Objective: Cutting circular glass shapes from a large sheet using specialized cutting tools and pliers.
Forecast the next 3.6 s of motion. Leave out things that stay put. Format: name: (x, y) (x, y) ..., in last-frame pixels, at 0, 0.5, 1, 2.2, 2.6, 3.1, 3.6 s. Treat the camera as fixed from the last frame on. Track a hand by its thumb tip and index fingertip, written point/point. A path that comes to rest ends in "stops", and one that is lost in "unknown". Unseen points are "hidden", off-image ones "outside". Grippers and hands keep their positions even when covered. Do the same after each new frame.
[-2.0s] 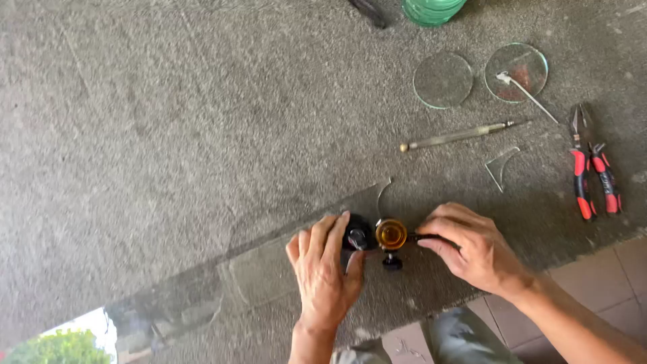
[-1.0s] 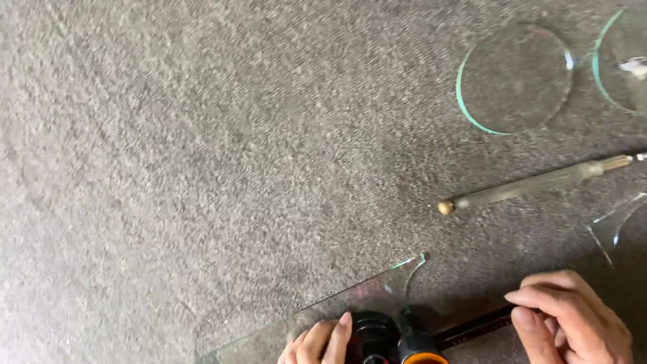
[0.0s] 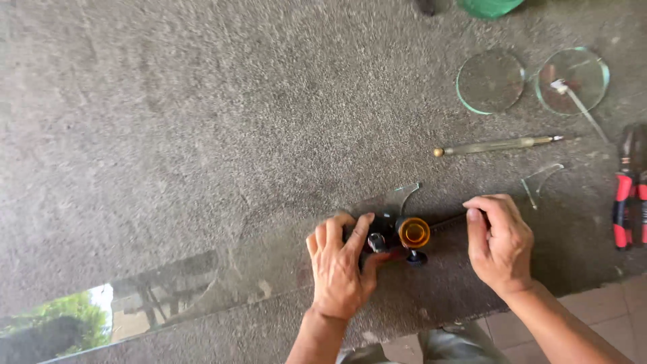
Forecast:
black circle glass cutter with orange cap: (407, 237) (389, 246) (378, 238) (422, 251) stops
white oil swab stick: (580, 108) (580, 108) (580, 108) (574, 103) (495, 217) (426, 270) (396, 255)
long clear glass strip: (212, 281) (212, 281) (212, 281) (248, 272) (212, 306) (193, 319) (201, 316)
left hand: (381, 253)/(368, 213) (377, 253)/(369, 216) (382, 246)/(369, 212) (262, 223)/(211, 209) (260, 239)/(204, 226) (261, 238)/(208, 227) (268, 235)/(215, 221)
right hand: (474, 208)/(471, 205) (388, 266)/(389, 239) (372, 229)/(379, 226) (616, 140)/(627, 130) (542, 270)/(524, 267) (448, 308)/(451, 308) (407, 298)/(408, 296)

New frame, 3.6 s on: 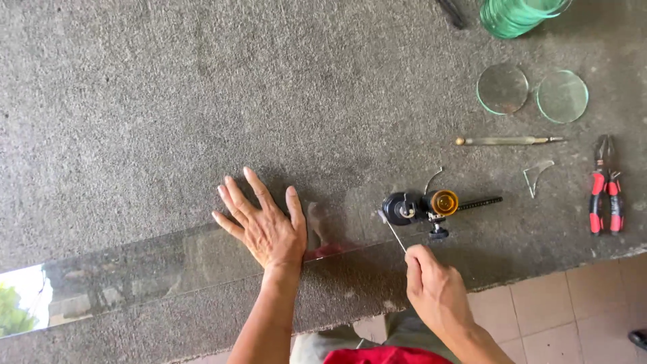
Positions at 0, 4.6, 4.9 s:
white oil swab stick: (393, 233) (579, 104) (579, 104)
long clear glass strip: (222, 255) hidden (285, 218)

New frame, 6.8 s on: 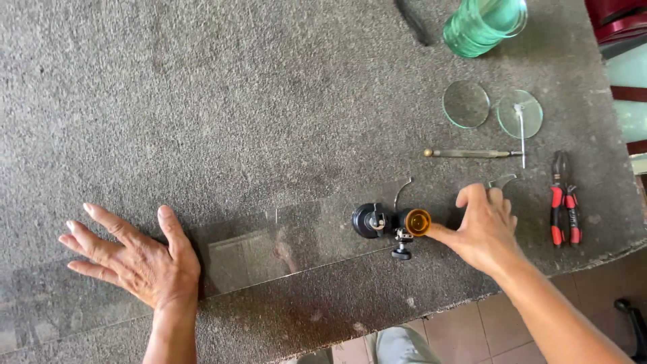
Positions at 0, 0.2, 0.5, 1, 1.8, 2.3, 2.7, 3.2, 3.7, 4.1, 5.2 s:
black circle glass cutter with orange cap: (404, 223) (400, 223) (392, 220) (371, 242) (271, 151) (269, 141) stops
pen-style glass cutter with brass end: (473, 154) (473, 154) (473, 154) (473, 154) (419, 261) (459, 247) (458, 295) (437, 293) (441, 298) (426, 300) (458, 258)
long clear glass strip: (212, 261) (202, 257) (197, 256) (197, 256) (197, 256) (185, 295) (196, 306) (202, 298) (202, 297) (204, 298) (185, 283)
left hand: (167, 208)/(85, 209) (168, 204)/(89, 200) (329, 234)/(305, 187) (374, 238)/(376, 209) (273, 177)/(231, 164) (248, 217)/(185, 195) (250, 216)/(191, 199) (252, 215)/(196, 199) (252, 214)/(197, 198) (252, 214)/(198, 197) (323, 295)/(322, 283)
right hand: (425, 233)/(464, 203) (422, 236)/(459, 208) (397, 216)/(405, 186) (378, 219)/(393, 209) (445, 282)/(452, 271) (458, 278)/(459, 274) (433, 289)/(428, 276) (412, 281)/(407, 275) (409, 281)/(409, 271) (398, 275)/(406, 278) (444, 252)/(432, 247)

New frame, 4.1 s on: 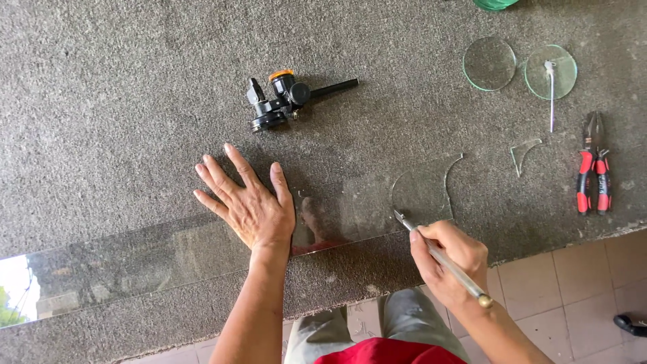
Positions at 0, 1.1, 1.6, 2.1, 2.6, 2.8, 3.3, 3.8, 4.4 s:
pen-style glass cutter with brass end: (443, 258) (488, 224) (498, 223) (433, 266) (431, 278) (437, 265) (436, 254) (456, 270) (410, 137)
long clear glass strip: (233, 240) (215, 225) (213, 207) (209, 209) (206, 207) (219, 209) (215, 216) (192, 187) (192, 187)
clear round glass piece: hidden hidden hidden hidden hidden (426, 212) (417, 212) (433, 249) (390, 222)
left hand: (275, 165)/(225, 147) (341, 246)/(341, 236) (349, 201)/(362, 200) (344, 213)/(360, 218) (344, 216)/(360, 219) (344, 222)/(360, 227) (340, 226)/(356, 229) (374, 219)/(378, 242) (377, 229)/(377, 228)
right hand: (416, 231)/(423, 234) (468, 214)/(456, 208) (477, 212)/(468, 214) (434, 256)/(426, 264) (408, 284)/(415, 288) (420, 242)/(413, 260) (415, 234)/(419, 259) (428, 272)/(448, 290) (416, 148)/(409, 134)

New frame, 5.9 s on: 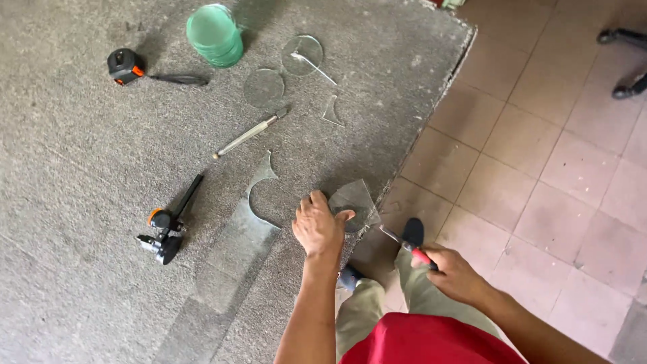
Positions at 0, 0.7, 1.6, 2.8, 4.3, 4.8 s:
red and black pliers: (416, 252) (412, 247) (417, 248) (428, 248) (410, 236) (416, 239)
clear round glass piece: (350, 206) (353, 207) (350, 217) (337, 212) (349, 219) (348, 222)
left hand: (352, 217)/(321, 203) (356, 218)/(324, 205) (347, 216)/(319, 190) (350, 221)/(310, 209) (353, 237)/(337, 197) (350, 237)/(335, 201)
right hand: (433, 274)/(417, 265) (416, 263)/(418, 259) (436, 266)/(423, 261) (442, 263)/(446, 263) (431, 246)/(422, 240) (438, 250)/(423, 241)

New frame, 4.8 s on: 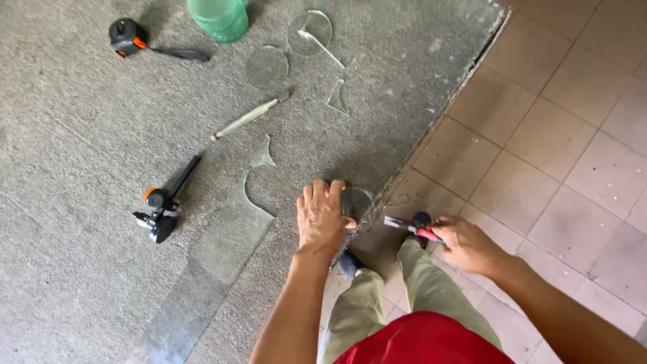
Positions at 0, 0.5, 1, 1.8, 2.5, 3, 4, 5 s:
black circle glass cutter with orange cap: (164, 205) (164, 205) (164, 205) (164, 205) (175, 189) (261, 208) (296, 221) (325, 209)
long clear glass strip: (212, 268) (212, 268) (212, 268) (197, 334) (225, 303) stops
red and black pliers: (421, 232) (446, 200) (415, 98) (394, 34) (394, 34) (394, 34) hidden hidden
clear round glass piece: (352, 208) (339, 194) (270, 59) (281, 12) stops
left hand: (353, 223)/(340, 185) (322, 188)/(312, 177) (257, 62)/(243, 61) (183, 273)/(148, 295) (157, 266)/(129, 272) (254, 234)/(221, 210) (280, 234)/(257, 220) (282, 225)/(267, 216)
right hand: (442, 244)/(427, 233) (454, 221)/(448, 212) (412, 118)/(421, 103) (227, 145)/(222, 140) (192, 183)/(195, 170) (283, 203)/(277, 192) (319, 173)/(314, 164) (385, 160)/(381, 150)

